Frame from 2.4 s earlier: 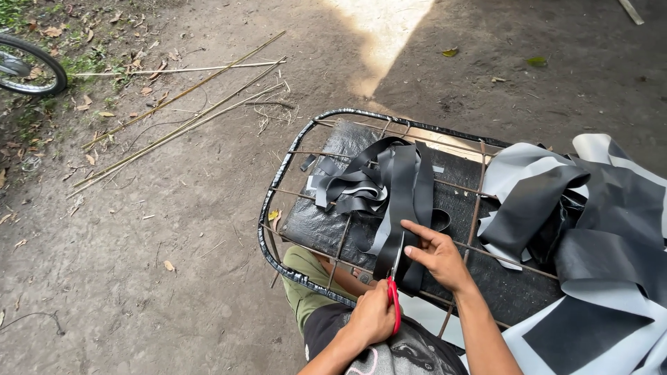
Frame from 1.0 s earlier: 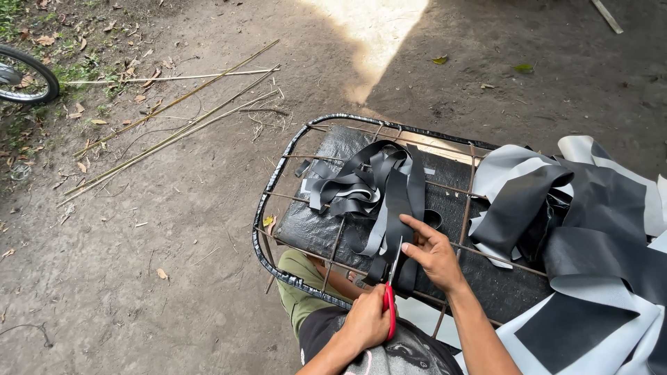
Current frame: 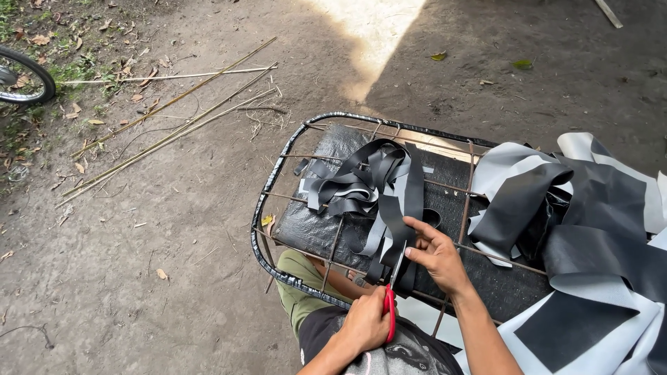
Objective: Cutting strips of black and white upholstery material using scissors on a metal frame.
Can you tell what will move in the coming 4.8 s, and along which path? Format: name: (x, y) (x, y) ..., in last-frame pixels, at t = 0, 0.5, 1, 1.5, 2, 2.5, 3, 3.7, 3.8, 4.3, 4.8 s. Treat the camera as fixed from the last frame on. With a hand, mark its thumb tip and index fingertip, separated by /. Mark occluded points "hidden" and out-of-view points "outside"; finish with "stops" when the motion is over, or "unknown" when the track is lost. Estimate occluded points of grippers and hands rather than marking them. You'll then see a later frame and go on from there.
narrow black vinyl strip: (401, 242) (399, 239) (397, 245) (394, 247) (394, 248) (393, 246) (397, 249) (394, 254) (394, 254) (400, 244) (391, 254)
left hand: (389, 305)/(385, 308) (388, 305)/(384, 306) (390, 304)/(385, 299) (388, 303)/(383, 295) (390, 305)/(384, 301) (386, 303)/(382, 304) (395, 307)/(387, 309) (391, 304)/(387, 306) (392, 304)/(389, 304) (411, 311)/(415, 300) (409, 310)/(415, 300)
right hand: (405, 252)/(404, 219) (404, 252)/(402, 219) (402, 256)/(400, 220) (398, 268)/(396, 220) (399, 263)/(393, 221) (394, 272)/(392, 218) (404, 258)/(402, 217) (400, 271)/(394, 221) (396, 269)/(391, 223) (402, 249)/(383, 234) (396, 257)/(392, 280)

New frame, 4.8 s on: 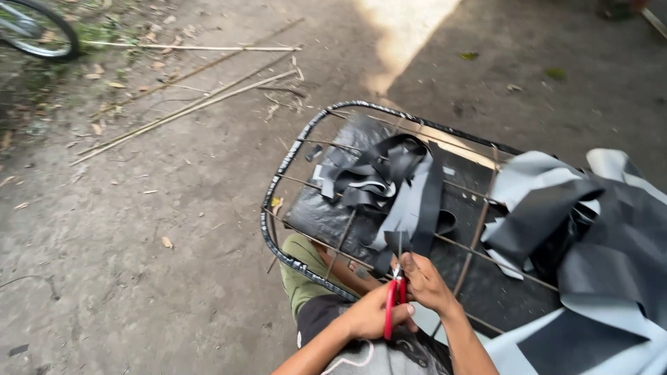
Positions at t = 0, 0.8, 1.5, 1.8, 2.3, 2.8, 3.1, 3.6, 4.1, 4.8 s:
red-handled scissors: (397, 283) (378, 261) (407, 247) (366, 160) (434, 265) (405, 152) (364, 191) (346, 224) (344, 225) (345, 218)
narrow black vinyl strip: (400, 250) (425, 283) (470, 255) (484, 277) (474, 282) (405, 232) (387, 201) (382, 209) stops
narrow vinyl strip with white backing: hidden (402, 268) (429, 261) (384, 223) (398, 226) stops
left hand: (412, 308)/(419, 299) (407, 285)/(395, 265) (411, 273)/(414, 256) (401, 172)/(397, 160) (459, 301)/(444, 280) (427, 171)/(415, 157) (379, 210)/(368, 206) (355, 229)/(345, 224) stops
right hand: (405, 254)/(398, 276) (429, 245)/(405, 236) (515, 223)/(486, 205) (596, 228)/(554, 203) (525, 225)/(481, 223) (491, 259)/(486, 243) (452, 286)/(457, 274) (441, 277)/(453, 264) (441, 270)/(453, 260) (436, 266)/(470, 256)

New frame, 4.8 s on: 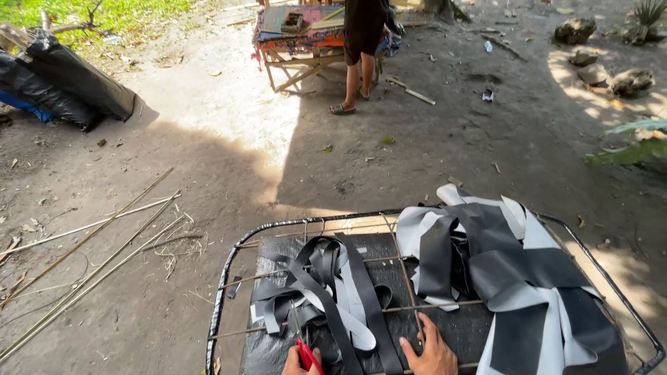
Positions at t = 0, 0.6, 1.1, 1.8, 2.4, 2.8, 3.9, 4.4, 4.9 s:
red-handled scissors: (302, 345) (311, 277) (303, 276) (297, 278) (299, 277) (311, 277) (323, 283) stops
long wide black vinyl band with white backing: (532, 270) (532, 270) (532, 270) (532, 270) (525, 274) (467, 309) outside outside outside
left hand: (317, 348)/(307, 349) (317, 286)/(310, 292) (314, 287)/(308, 290) (305, 296)/(306, 289) (307, 294)/(301, 295) (321, 284)/(309, 293) outside outside outside
right hand: (402, 340)/(420, 313) (422, 338)/(431, 323) outside outside (484, 291)/(502, 303) (418, 364)/(416, 374) (497, 341)/(474, 346) outside outside

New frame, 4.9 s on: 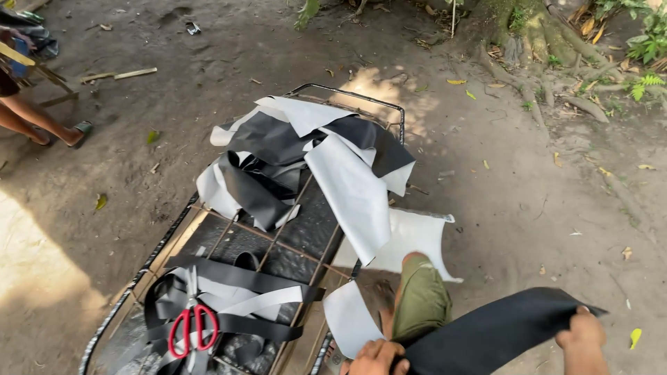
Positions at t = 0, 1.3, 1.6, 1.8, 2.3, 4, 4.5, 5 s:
long wide black vinyl band with white backing: (490, 331) hidden (469, 27) (397, 64) (379, 112) (383, 107) stops
large black vinyl offcut with white backing: (267, 139) (267, 139) (267, 139) (267, 139) (267, 139) (373, 153) (316, 253) (335, 184)
left hand: (406, 351)/(404, 358) (398, 217)/(388, 214) (413, 188)/(402, 185) (415, 183)/(405, 183) (419, 177)/(409, 184) (392, 162)/(392, 173) (345, 318)/(328, 319) (345, 162)/(324, 155)

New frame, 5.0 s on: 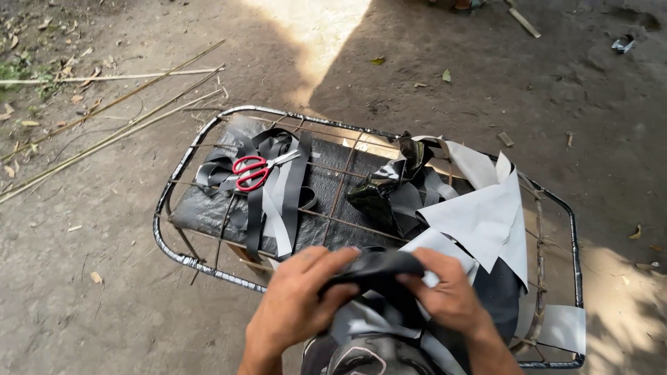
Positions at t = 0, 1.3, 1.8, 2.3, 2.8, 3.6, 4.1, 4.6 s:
large black vinyl offcut with white backing: (375, 273) (492, 265) (490, 256) (361, 269) (374, 278) (384, 356) (377, 366) (377, 363)
left hand: (352, 284)/(353, 255) (456, 330)/(433, 334) (388, 304)/(393, 303) (299, 257)/(289, 216) (311, 307)/(341, 294) (357, 316)/(358, 320) (348, 327)/(337, 309) (312, 318)/(309, 312)
right hand: (400, 279)/(399, 271) (566, 234)/(549, 249) (534, 212)/(530, 204) (374, 270)/(404, 214) (417, 307)/(408, 290) outside outside outside

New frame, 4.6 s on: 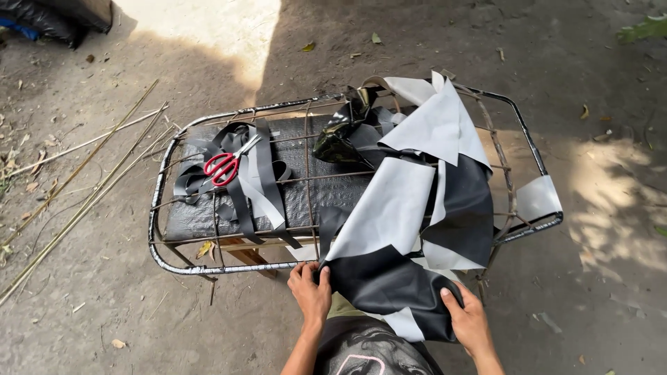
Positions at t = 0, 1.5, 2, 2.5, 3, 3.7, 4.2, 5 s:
large black vinyl offcut with white backing: (394, 285) outside outside outside outside (629, 176) (540, 181) (541, 185)
left hand: (323, 269)/(319, 266) outside outside outside (408, 309)/(398, 291) (379, 203)/(361, 193) (381, 205)/(363, 193) (375, 205)/(373, 194)
right hand: (445, 288)/(440, 281) outside outside outside outside (655, 176)/(664, 179) (518, 216)/(518, 210) (524, 270)/(518, 270)

